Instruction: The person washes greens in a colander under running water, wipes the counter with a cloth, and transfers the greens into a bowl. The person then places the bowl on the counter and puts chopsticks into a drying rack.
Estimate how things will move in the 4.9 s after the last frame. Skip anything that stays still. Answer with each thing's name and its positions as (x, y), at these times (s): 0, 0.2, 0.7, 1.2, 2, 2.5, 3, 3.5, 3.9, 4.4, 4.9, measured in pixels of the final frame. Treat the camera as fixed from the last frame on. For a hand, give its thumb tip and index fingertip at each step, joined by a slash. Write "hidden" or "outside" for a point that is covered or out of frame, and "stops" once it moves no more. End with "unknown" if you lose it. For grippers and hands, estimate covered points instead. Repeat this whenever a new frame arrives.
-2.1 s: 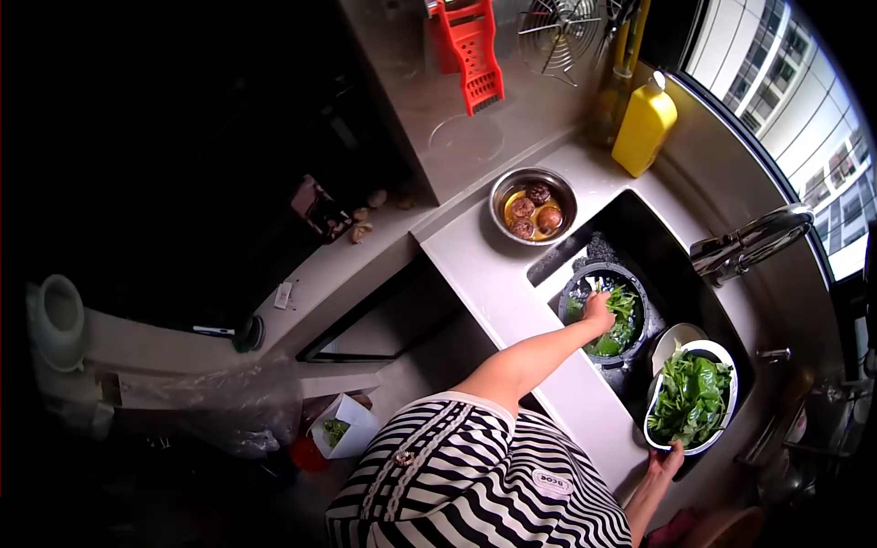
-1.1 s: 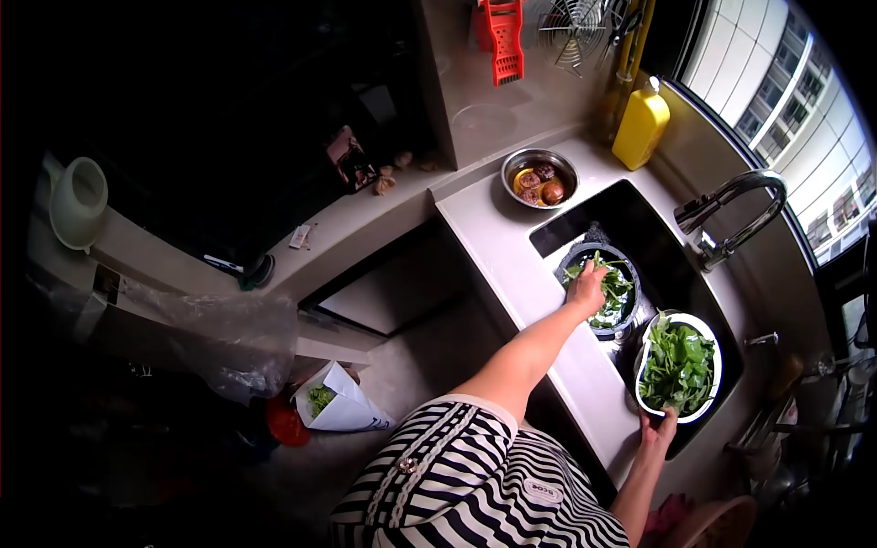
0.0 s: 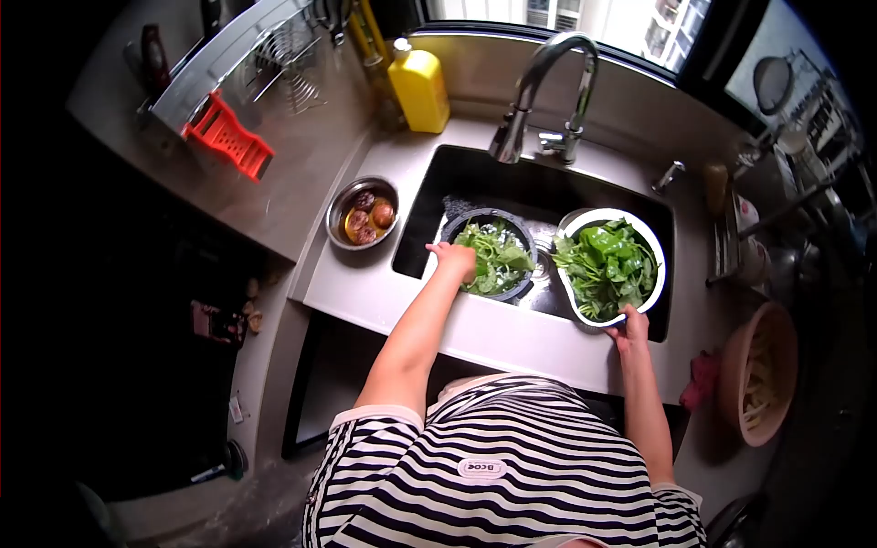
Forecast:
bunch of leafy greens: (493, 258) (495, 258) (488, 258) (488, 258) (488, 258) (488, 258) (490, 263) (491, 235) (625, 201) (630, 253) (609, 270)
left hand: (483, 272)/(473, 253) (503, 267)/(495, 262) (480, 279)/(473, 280) (363, 302)/(361, 311) (413, 286)/(411, 283) (501, 256)/(456, 230) (495, 258)/(497, 246) (473, 221)/(476, 209) (605, 218)/(619, 197) (631, 303)/(660, 253) (483, 245)/(476, 258)

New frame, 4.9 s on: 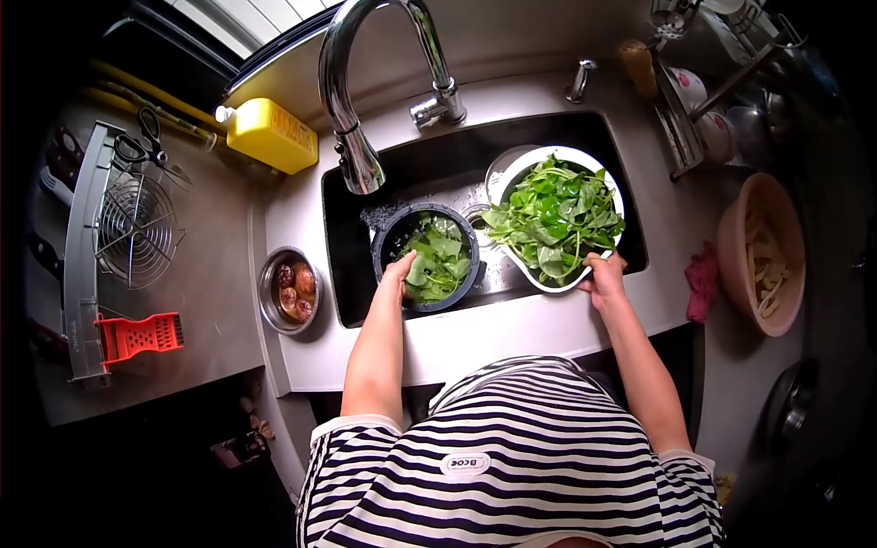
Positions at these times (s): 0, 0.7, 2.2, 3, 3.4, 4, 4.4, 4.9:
stainless steel bowl: (559, 219) (559, 219) (557, 218) (561, 219) (556, 212) (524, 179) (512, 179) (485, 178)
bunch of leafy greens: (555, 221) (555, 218) (553, 217) (562, 216) (566, 211) (509, 201) (491, 211) hidden
left hand: (417, 247)/(418, 259) (442, 222)/(435, 217) (429, 229)/(418, 231) (521, 205)/(496, 196) (554, 173)/(515, 169) (466, 174)/(479, 156) (471, 182)/(495, 156) (467, 177)/(496, 155)
right hand: (584, 262)/(592, 241) (585, 264)/(592, 245) (585, 259)/(593, 240) (584, 257)/(593, 241) (581, 254)/(609, 222) (556, 243)/(584, 186) (542, 250)/(548, 191) (546, 247)/(530, 202)

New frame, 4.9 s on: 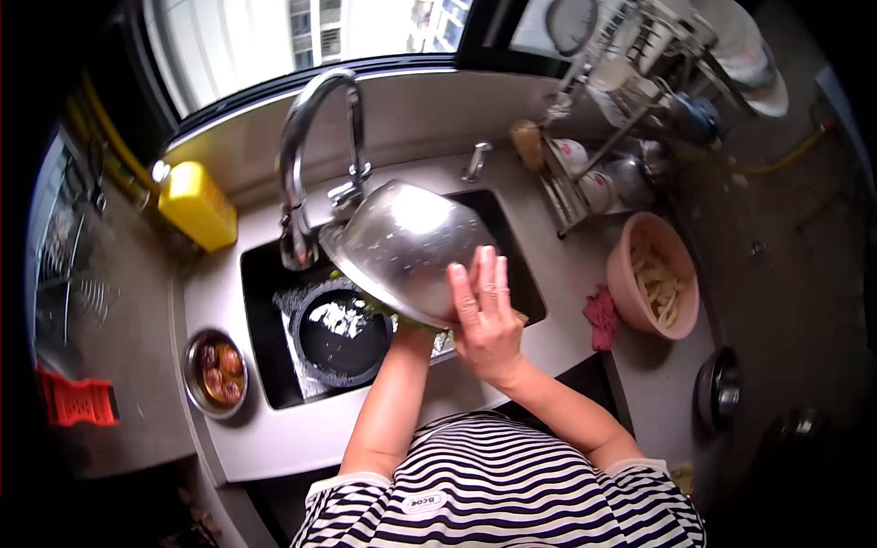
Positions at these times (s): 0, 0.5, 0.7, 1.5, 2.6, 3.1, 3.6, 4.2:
stainless steel bowl: (408, 252) (433, 294) (433, 297) (437, 302) (434, 302) (438, 272) (447, 281) (416, 311)
bunch of leafy greens: hidden hidden hidden hidden hidden (456, 271) (481, 285) (430, 324)
left hand: (386, 254)/(410, 233) (369, 282)/(397, 262) (369, 284)/(395, 266) (371, 293)/(397, 274) (377, 290)/(405, 266) (459, 245)/(405, 226) (489, 268)/(470, 223) (459, 281)/(430, 246)
right hand: (468, 303)/(457, 265) (433, 333)/(424, 299) (421, 336)/(413, 304) (415, 340)/(407, 312) (426, 341)/(415, 313) (462, 309)/(476, 281) (479, 320)/(480, 298) (456, 337)/(455, 304)

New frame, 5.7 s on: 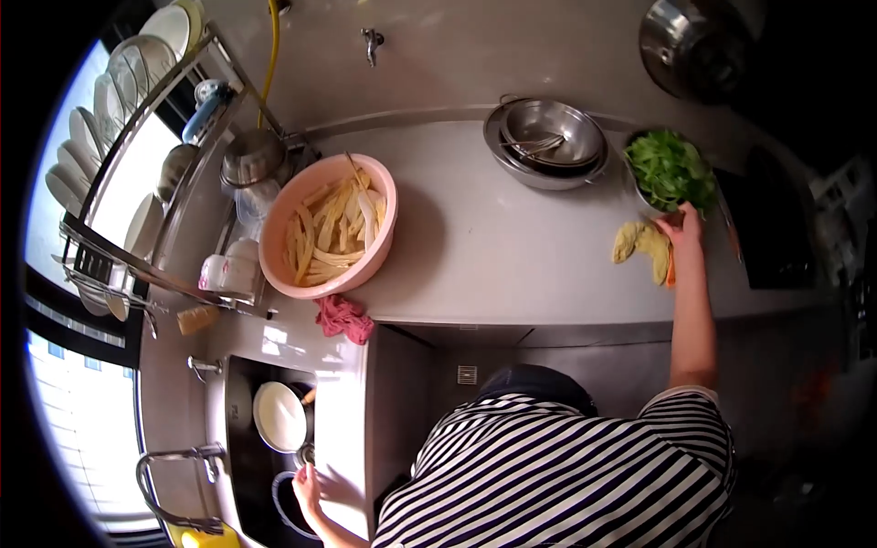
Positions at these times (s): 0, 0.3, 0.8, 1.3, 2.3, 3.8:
stainless steel bowl: (666, 175) (662, 172) (659, 155) (659, 155) (659, 155) hidden
bunch of leafy greens: (669, 169) (666, 165) (662, 146) (662, 146) (662, 146) hidden
bundle of chopsticks: (536, 144) (536, 144) (536, 144) (530, 152) (303, 262) hidden
left hand: (310, 464)/(314, 468) (317, 463)/(313, 465) (325, 457)/(310, 467) (326, 454)/(312, 466) (319, 454)/(313, 464) (307, 486)/(310, 490)
right hand: (678, 201)/(676, 199) (670, 188)/(665, 190) (638, 149)/(629, 155) (543, 155)/(530, 144) (282, 224)/(308, 248) unknown

